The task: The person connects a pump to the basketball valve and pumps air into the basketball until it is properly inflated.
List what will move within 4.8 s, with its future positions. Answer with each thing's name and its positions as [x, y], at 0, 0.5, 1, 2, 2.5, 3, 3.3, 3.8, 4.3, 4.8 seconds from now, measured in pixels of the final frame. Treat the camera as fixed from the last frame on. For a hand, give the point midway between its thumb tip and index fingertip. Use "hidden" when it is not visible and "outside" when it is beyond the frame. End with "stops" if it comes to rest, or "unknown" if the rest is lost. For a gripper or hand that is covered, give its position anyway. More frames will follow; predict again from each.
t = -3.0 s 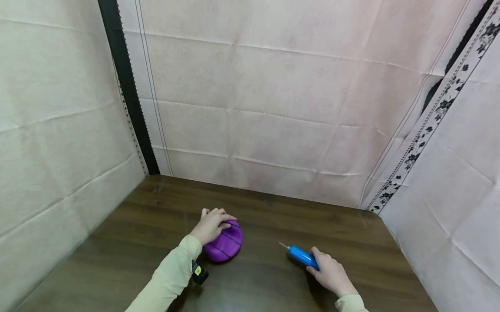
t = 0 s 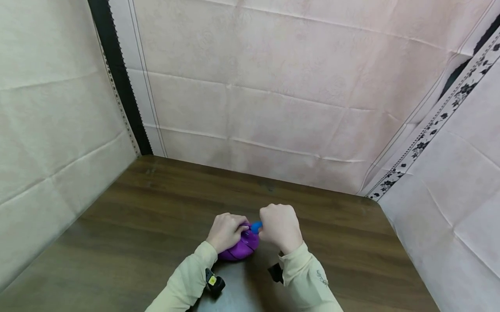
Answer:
purple mini basketball: [239, 242] [235, 240] [236, 241] [237, 243] [235, 242] [234, 243] [230, 243] [202, 220] [208, 226] [204, 227]
blue hand pump with black plunger: [268, 227] [277, 228] [281, 232] [277, 232] [272, 230] [263, 233] [262, 236] [243, 224] [251, 228] [246, 226]
left hand: [247, 227] [249, 226] [247, 228] [250, 231] [247, 231] [244, 231] [240, 227] [242, 222] [262, 231] [259, 228]
right hand: [267, 227] [270, 231] [275, 232] [274, 236] [267, 234] [259, 235] [256, 238] [258, 230] [273, 224] [301, 220]

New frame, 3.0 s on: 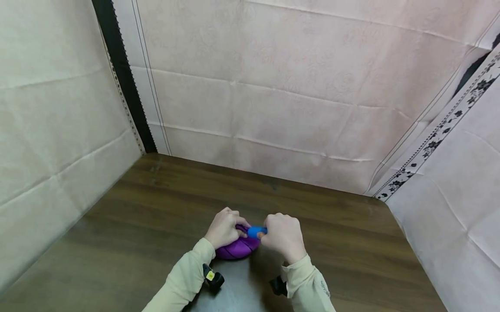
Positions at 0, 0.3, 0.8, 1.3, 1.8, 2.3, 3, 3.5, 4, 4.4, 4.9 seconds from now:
purple mini basketball: [237, 244] [234, 243] [205, 219] [211, 226] [207, 226] [209, 228] [207, 226] [205, 226] [208, 227] [205, 225] [202, 224]
blue hand pump with black plunger: [267, 234] [266, 237] [246, 224] [255, 229] [250, 226] [253, 230] [249, 226] [247, 227] [252, 233] [248, 227] [245, 224]
left hand: [248, 231] [244, 227] [245, 222] [266, 232] [263, 228] [267, 234] [264, 230] [262, 230] [265, 237] [259, 229] [257, 227]
right hand: [263, 236] [260, 239] [261, 231] [277, 225] [306, 221] [282, 228] [303, 232] [300, 227] [274, 236] [280, 233] [299, 230]

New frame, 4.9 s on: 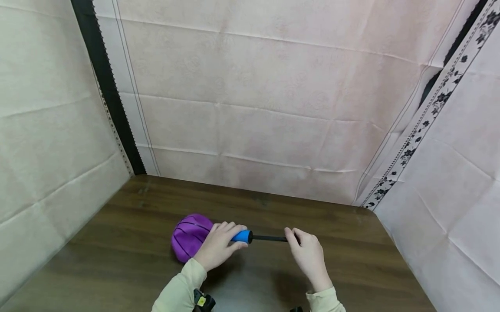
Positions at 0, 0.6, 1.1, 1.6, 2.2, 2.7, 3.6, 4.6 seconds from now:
blue hand pump with black plunger: [234, 236] [240, 241] [239, 240] [236, 238] [240, 243] [239, 241] [242, 248] [231, 243]
left hand: [247, 238] [253, 244] [252, 240] [250, 239] [253, 245] [252, 241] [254, 249] [244, 243]
right hand: [286, 238] [258, 244] [274, 239] [290, 235] [257, 243] [282, 239] [258, 252] [282, 246]

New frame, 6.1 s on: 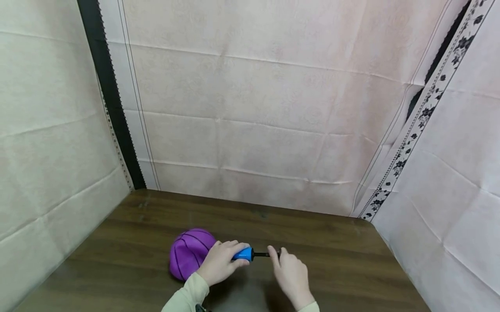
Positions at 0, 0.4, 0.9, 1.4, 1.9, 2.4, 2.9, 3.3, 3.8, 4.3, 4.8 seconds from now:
left hand: [249, 254] [253, 259] [244, 249] [248, 253] [253, 260] [242, 250] [243, 251] [249, 263] [242, 256] [238, 253] [244, 262]
right hand: [272, 251] [260, 261] [286, 250] [278, 251] [260, 260] [282, 253] [279, 254] [255, 269] [267, 266] [280, 255] [251, 264]

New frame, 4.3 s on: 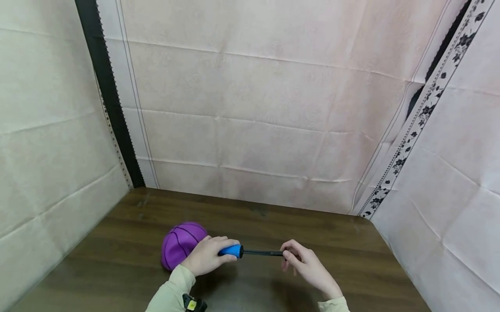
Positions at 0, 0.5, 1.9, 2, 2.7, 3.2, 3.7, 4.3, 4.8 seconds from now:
blue hand pump with black plunger: [225, 250] [231, 257] [234, 258] [234, 258] [227, 255] [230, 254] [236, 257] [227, 250] [231, 254]
left hand: [237, 250] [244, 260] [246, 261] [246, 262] [238, 256] [242, 255] [248, 257] [239, 250] [245, 254]
right hand: [279, 253] [250, 262] [254, 265] [252, 265] [283, 266] [268, 259] [255, 260] [282, 254] [267, 259]

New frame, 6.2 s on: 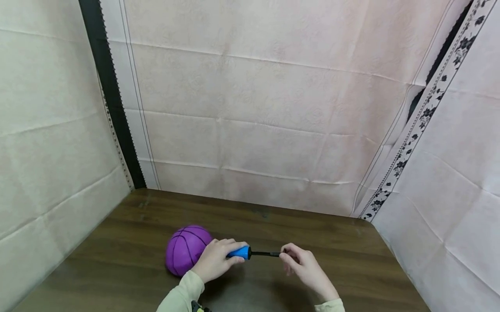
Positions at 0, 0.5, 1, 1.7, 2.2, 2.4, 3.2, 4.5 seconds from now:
blue hand pump with black plunger: [233, 252] [236, 259] [237, 263] [236, 259] [238, 259] [238, 266] [232, 253] [231, 250]
left hand: [245, 252] [248, 263] [249, 267] [249, 262] [250, 261] [249, 269] [243, 254] [242, 251]
right hand: [277, 256] [255, 270] [260, 272] [275, 272] [266, 267] [256, 278] [287, 269] [288, 263]

